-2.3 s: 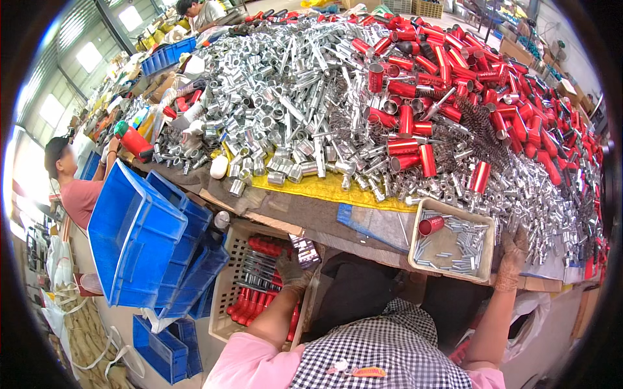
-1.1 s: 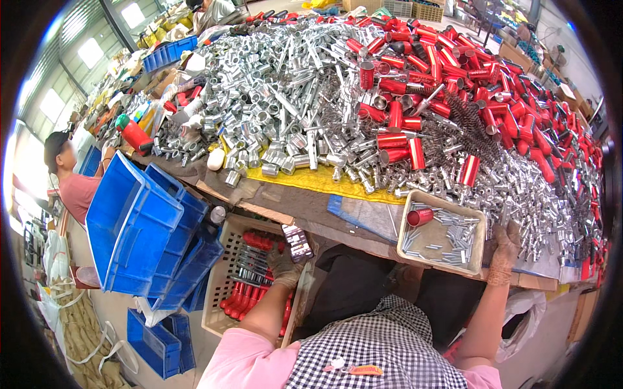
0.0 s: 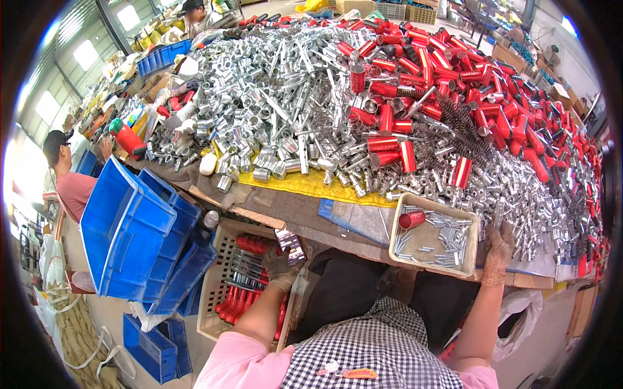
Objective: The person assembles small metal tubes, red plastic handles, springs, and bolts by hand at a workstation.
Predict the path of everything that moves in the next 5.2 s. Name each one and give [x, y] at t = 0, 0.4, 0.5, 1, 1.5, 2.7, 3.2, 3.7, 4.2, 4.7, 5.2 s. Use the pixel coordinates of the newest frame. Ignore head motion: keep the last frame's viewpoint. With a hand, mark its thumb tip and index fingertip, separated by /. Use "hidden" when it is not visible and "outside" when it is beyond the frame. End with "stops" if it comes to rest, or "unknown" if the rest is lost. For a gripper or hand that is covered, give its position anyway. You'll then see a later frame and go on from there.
left hand: [304, 262]/[287, 248] [303, 260]/[288, 247] [302, 261]/[289, 248] [309, 262]/[295, 243] [307, 261]/[291, 242] [312, 260]/[292, 243] [296, 261]/[292, 257] [304, 261]/[290, 247] [307, 259]/[292, 243] [289, 240]/[273, 237] [358, 241]/[355, 225]

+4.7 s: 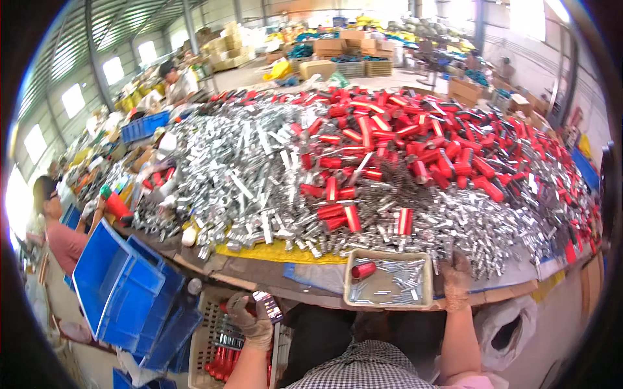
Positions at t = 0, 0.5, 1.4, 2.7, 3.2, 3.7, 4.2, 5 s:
short metal shaft piece: [448, 248] [442, 250] [458, 250] [440, 258] [437, 259] [434, 260] [428, 261] [424, 263]
left hand: [260, 301]/[246, 299] [317, 294]/[310, 282] [331, 293]/[322, 279] [332, 154]/[332, 149] [302, 153]/[306, 144] [302, 136]/[301, 131] [361, 167]/[355, 165] [337, 150]/[330, 138]
right hand: [444, 265]/[446, 252] [438, 260]/[440, 249] [453, 260]/[453, 251] [435, 271]/[437, 264] [435, 270]/[437, 259] [433, 270]/[435, 260] [428, 269]/[431, 259] [428, 271]/[429, 262]

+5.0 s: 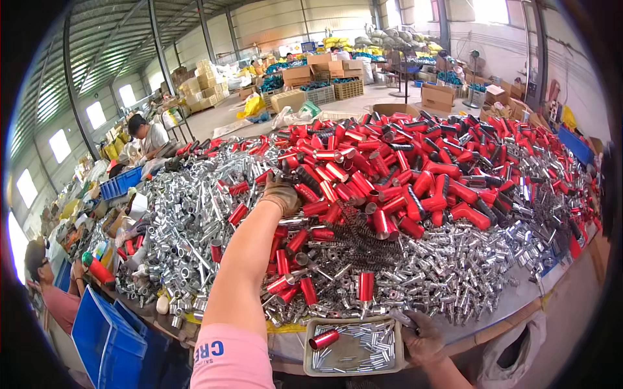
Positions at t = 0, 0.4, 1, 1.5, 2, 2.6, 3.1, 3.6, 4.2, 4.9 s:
short metal shaft piece: [402, 319] [403, 321] [405, 320] [404, 310] [384, 349] [437, 350] [438, 327] [434, 330] [434, 351] [444, 308]
chrome metal tube: hidden hidden hidden [241, 162] [343, 342] [447, 339] [451, 310] [446, 311] [421, 326] [433, 289]
left hand: [303, 201]/[295, 187] [299, 192]/[292, 184] [296, 178]/[293, 172] [244, 163]/[233, 157] [341, 351]/[331, 330] [291, 375]/[281, 363] [272, 372]/[252, 363] [266, 368]/[248, 363] [281, 378]/[263, 367] [277, 379]/[254, 370]
right hand: [407, 327]/[409, 316] [406, 327]/[409, 317] [407, 329]/[410, 318] [408, 323]/[412, 309] [388, 359]/[385, 343] [428, 352]/[428, 333] [442, 322]/[446, 305] [442, 322]/[441, 306] [430, 357]/[429, 335] [437, 317]/[445, 296]

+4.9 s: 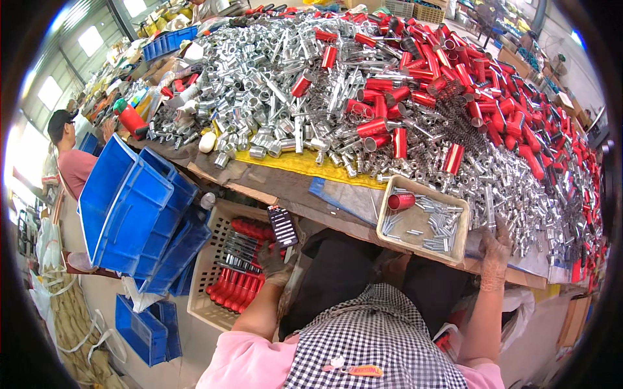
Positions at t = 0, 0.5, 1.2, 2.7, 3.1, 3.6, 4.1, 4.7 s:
short metal shaft piece: [492, 226] [484, 228] [488, 232] [452, 197] [462, 204] [457, 203] [462, 211] [472, 227]
chrome metal tube: [489, 202] [480, 205] [478, 212] [448, 165] [462, 173] [453, 172] [457, 178] [453, 206]
left hand: [297, 257]/[276, 242] [300, 258]/[281, 241] [272, 228]/[247, 219] [409, 215]/[410, 191] [427, 225]/[420, 213] [411, 217]/[411, 210] [434, 232]/[427, 215] [384, 202]/[381, 183]
right hand: [485, 231]/[494, 215] [478, 233]/[484, 219] [485, 237]/[492, 218] [446, 206]/[438, 197] [451, 211]/[446, 199] [448, 215]/[446, 196] [452, 217]/[453, 198] [465, 236]/[464, 213]

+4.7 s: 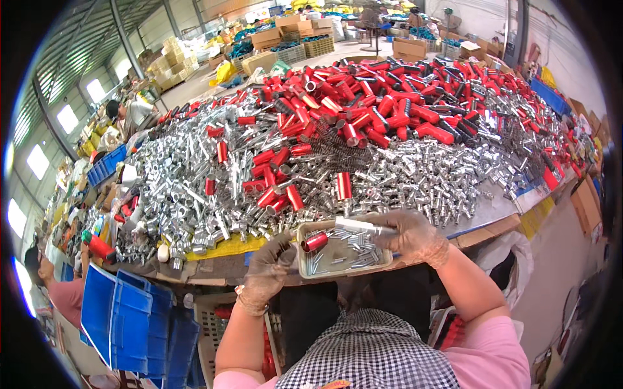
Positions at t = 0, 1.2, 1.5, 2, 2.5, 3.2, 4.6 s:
short metal shaft piece: [383, 231] hidden hidden hidden [416, 267] [378, 298] [394, 290]
chrome metal tube: [354, 226] [454, 190] [441, 198] [413, 214] [377, 233] [336, 303] [369, 285]
left hand: [292, 252]/[290, 238] [383, 260]/[383, 232] [372, 256]/[369, 239] [387, 260]/[385, 250] [392, 243]/[393, 236] [315, 304]/[320, 290] [361, 269]/[358, 265]
right hand: [377, 243]/[370, 224] [469, 212]/[463, 206] [481, 185]/[478, 179] [492, 168]/[490, 169] [418, 258]/[406, 254] [390, 303]/[381, 290] [390, 301]/[386, 290]

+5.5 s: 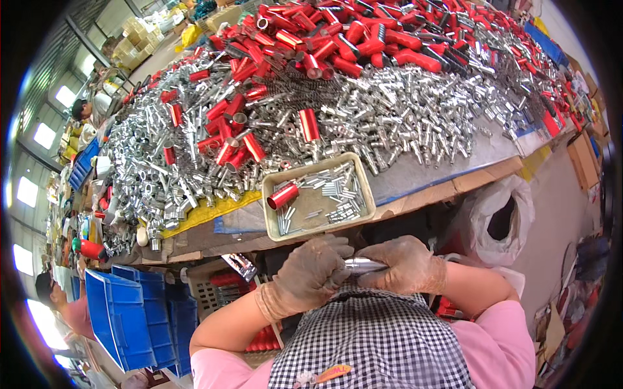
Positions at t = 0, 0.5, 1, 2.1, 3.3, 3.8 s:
short metal shaft piece: [377, 265] [369, 283] [369, 287] [362, 270] [364, 284] [365, 268]
chrome metal tube: [356, 265] [344, 285] [344, 289] [328, 274] [338, 285] [328, 255]
left hand: [355, 273]/[350, 265] [345, 302]/[334, 274] [342, 306]/[335, 278] [315, 285]/[310, 259] [326, 297]/[326, 275] [318, 232]/[307, 184]
right hand: [364, 285]/[360, 262] [364, 299]/[353, 262] [360, 302]/[347, 273] [361, 294]/[338, 247] [367, 298]/[345, 273] [373, 291]/[358, 259]

